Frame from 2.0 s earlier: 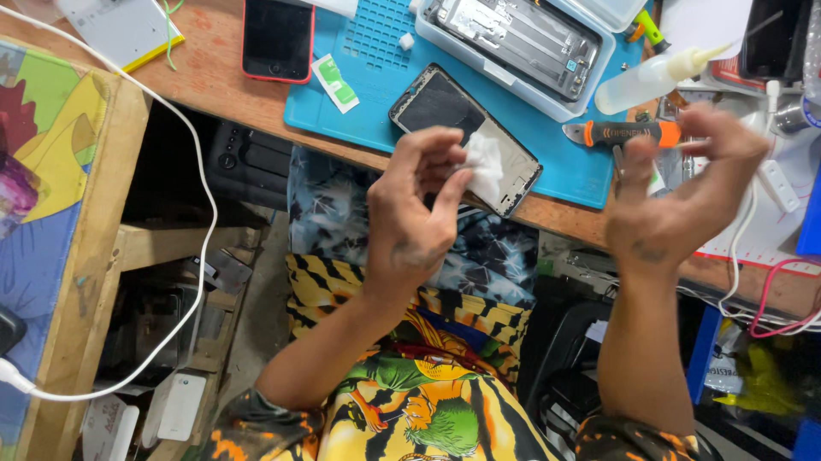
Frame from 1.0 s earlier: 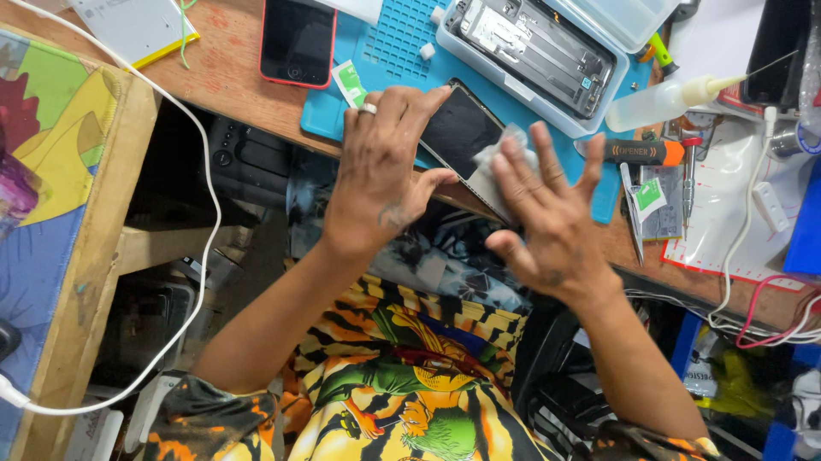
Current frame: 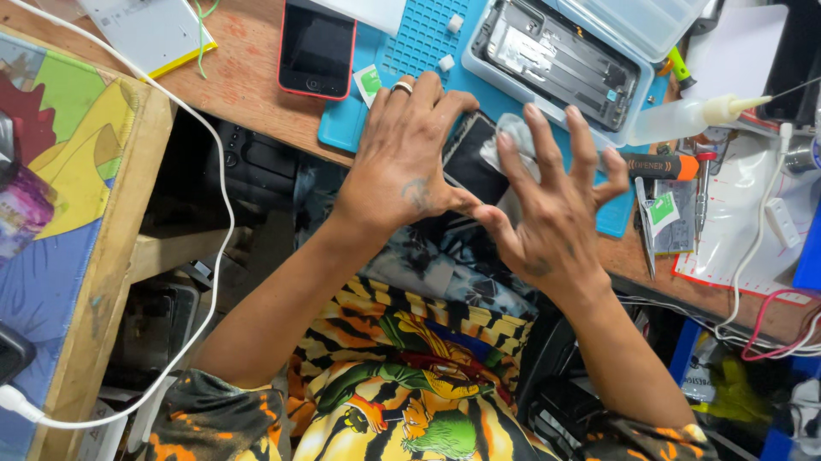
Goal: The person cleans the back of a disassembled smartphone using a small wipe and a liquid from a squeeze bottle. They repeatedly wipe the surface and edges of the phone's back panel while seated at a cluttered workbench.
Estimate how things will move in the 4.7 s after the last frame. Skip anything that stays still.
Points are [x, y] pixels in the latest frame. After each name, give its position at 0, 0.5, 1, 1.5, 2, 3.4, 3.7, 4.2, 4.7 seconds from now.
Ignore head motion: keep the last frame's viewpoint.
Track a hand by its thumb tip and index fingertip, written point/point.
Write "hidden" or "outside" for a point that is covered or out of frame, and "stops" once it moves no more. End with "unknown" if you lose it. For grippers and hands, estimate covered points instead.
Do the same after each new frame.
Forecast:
disassembled phone panel, black and beige: [503, 173] [515, 172] [518, 171] [521, 169] [522, 174] [514, 164] [521, 171] stops
crumpled white wipe: [508, 143] [519, 139] [545, 174] [516, 151] [488, 148] [520, 175] [531, 171] [467, 175] [502, 197]
left hand: [479, 214]/[469, 104] [478, 212]/[475, 100] [482, 217]/[474, 106] [484, 213]/[474, 106] [481, 206]/[474, 107] [477, 210]/[465, 94] [471, 206]/[472, 105] [461, 193]/[472, 109] [467, 204]/[476, 107]
right hand: [480, 208]/[509, 144] [472, 222]/[507, 140] [487, 262]/[521, 165] [480, 233]/[530, 130] [444, 222]/[508, 124] [512, 247]/[527, 168] [505, 233]/[528, 166] [470, 254]/[454, 187] [527, 267]/[507, 219]

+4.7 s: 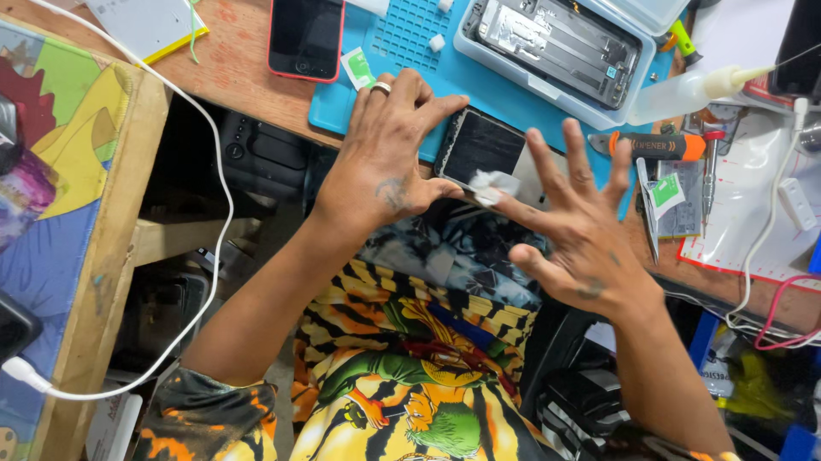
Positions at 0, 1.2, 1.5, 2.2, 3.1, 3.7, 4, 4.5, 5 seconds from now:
disassembled phone panel, black and beige: [508, 160] [508, 158] [502, 156] [493, 155] [499, 154] [477, 146] [478, 145] stops
crumpled white wipe: [491, 187] [513, 123] [527, 122] [589, 136] [573, 154] [502, 178] [496, 160] [590, 169] [659, 182]
left hand: [457, 195]/[461, 97] [476, 202]/[446, 111] [477, 201]/[444, 107] [469, 198]/[453, 110] [473, 194]/[454, 107] [471, 182]/[451, 99] [472, 180]/[448, 100] [464, 184]/[448, 96] [470, 189]/[454, 84]
right hand: [515, 255]/[497, 210] [451, 203]/[484, 121] [486, 202]/[516, 122] [548, 191]/[579, 148] [523, 202]/[547, 158] [532, 189]/[543, 190] [600, 198]/[627, 182] [600, 175]/[600, 162] [650, 189]/[673, 163]

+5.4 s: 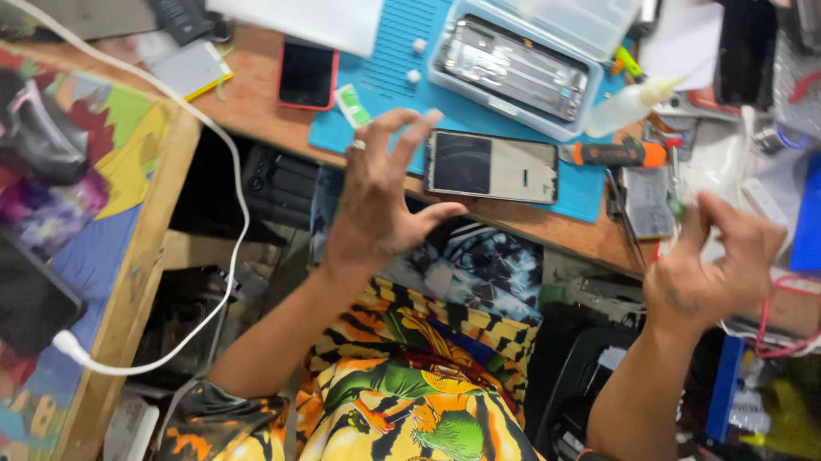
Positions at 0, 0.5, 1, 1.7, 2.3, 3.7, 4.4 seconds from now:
torn green and white wipe sachet: [680, 209] [279, 364] outside outside hidden hidden hidden
pink and green twin wipe sachet: hidden hidden hidden hidden hidden outside [304, 95]
left hand: [466, 218]/[436, 116] [274, 354]/[273, 351] outside outside [257, 367]/[257, 362] [275, 332]/[283, 332] [230, 98]/[195, 63]
right hand: [680, 208]/[689, 199] [291, 349]/[279, 337] [342, 184]/[329, 167] [381, 168]/[372, 149] outside outside [310, 60]/[312, 61]

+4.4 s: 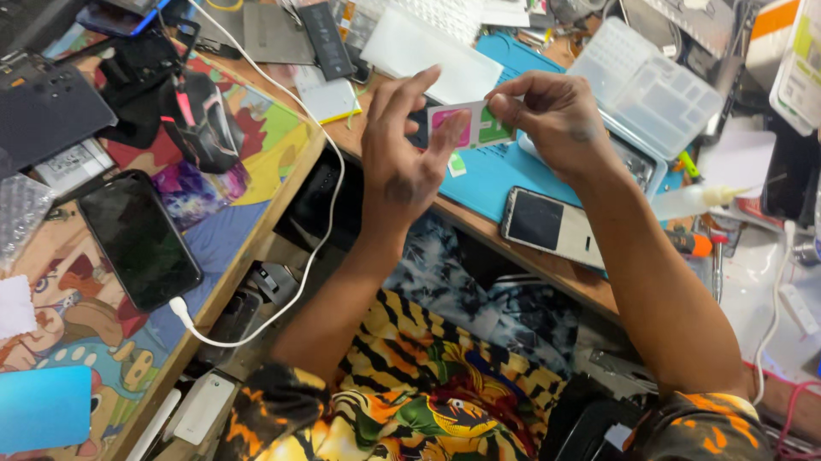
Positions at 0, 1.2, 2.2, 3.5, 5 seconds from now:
disassembled phone panel, black and beige: [561, 229] [561, 229] [561, 229] [604, 216] [633, 216]
pink and green twin wipe sachet: [470, 125] [494, 144] [502, 147] stops
folded white wipe: hidden hidden [626, 211] [606, 221] [650, 244]
left hand: [456, 119]/[437, 87] [494, 139]/[482, 115] [560, 213]/[549, 177] [555, 247]/[554, 163] [652, 260]/[659, 217]
right hand: [497, 100]/[492, 101] [530, 126]/[524, 121] [626, 204]/[634, 195] [601, 233]/[609, 212] [663, 231]/[674, 232]

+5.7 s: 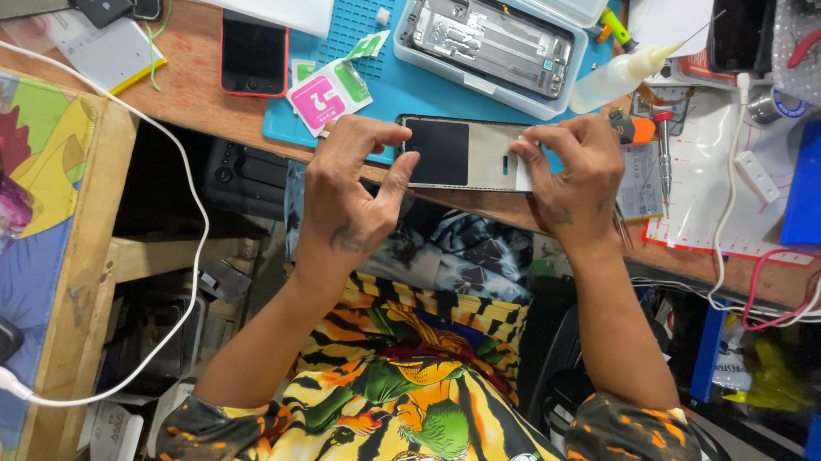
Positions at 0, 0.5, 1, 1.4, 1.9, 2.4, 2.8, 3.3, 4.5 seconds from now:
folded white wipe: [523, 169] [526, 162] [541, 173] [552, 196] [508, 163] [516, 159] [519, 154] [425, 129] [408, 133]
left hand: [413, 158]/[401, 133] [447, 198]/[406, 101] [495, 188]/[493, 162] [538, 225]/[550, 187] [494, 165]/[480, 136] [452, 204]/[421, 106] [447, 210]/[425, 103] [425, 193]/[423, 95] [422, 184]/[390, 66]
right hand: [520, 144]/[535, 137] [532, 180]/[546, 153] [530, 194]/[541, 192] [549, 208]/[532, 201] [519, 171]/[539, 171] [525, 170]/[522, 145] [492, 219]/[522, 151] [387, 232]/[423, 139] [401, 221]/[410, 142]

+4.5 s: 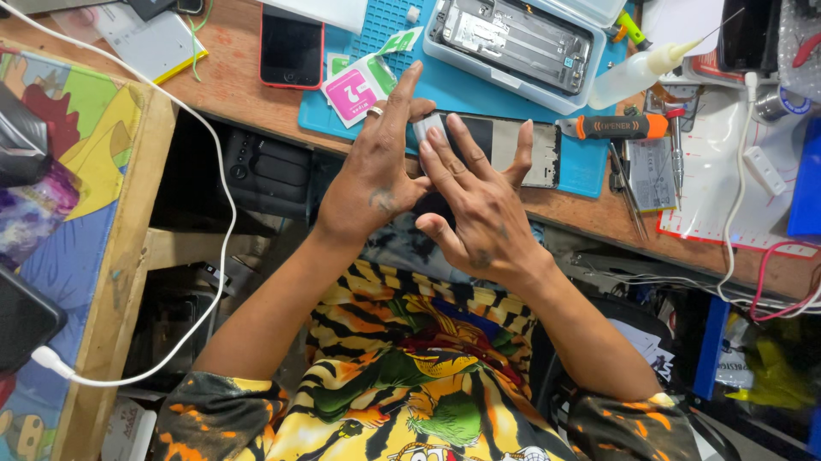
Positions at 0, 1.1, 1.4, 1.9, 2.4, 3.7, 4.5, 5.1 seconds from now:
folded white wipe: [428, 132] [430, 144] [432, 152] [513, 143] [434, 133] [492, 130] [550, 184] [547, 169]
left hand: [439, 183]/[413, 66] [451, 198]/[414, 72] [448, 196]/[412, 68] [452, 197]/[413, 64] [454, 184]/[415, 59] [453, 191]/[419, 69] [444, 194]/[443, 101] [447, 199]/[442, 118]
right hand: [419, 217]/[429, 141] [414, 200]/[434, 128] [407, 205]/[439, 130] [473, 208]/[521, 132] [420, 226]/[453, 131] [458, 190]/[505, 118] [483, 242]/[563, 179] [493, 208]/[558, 151]

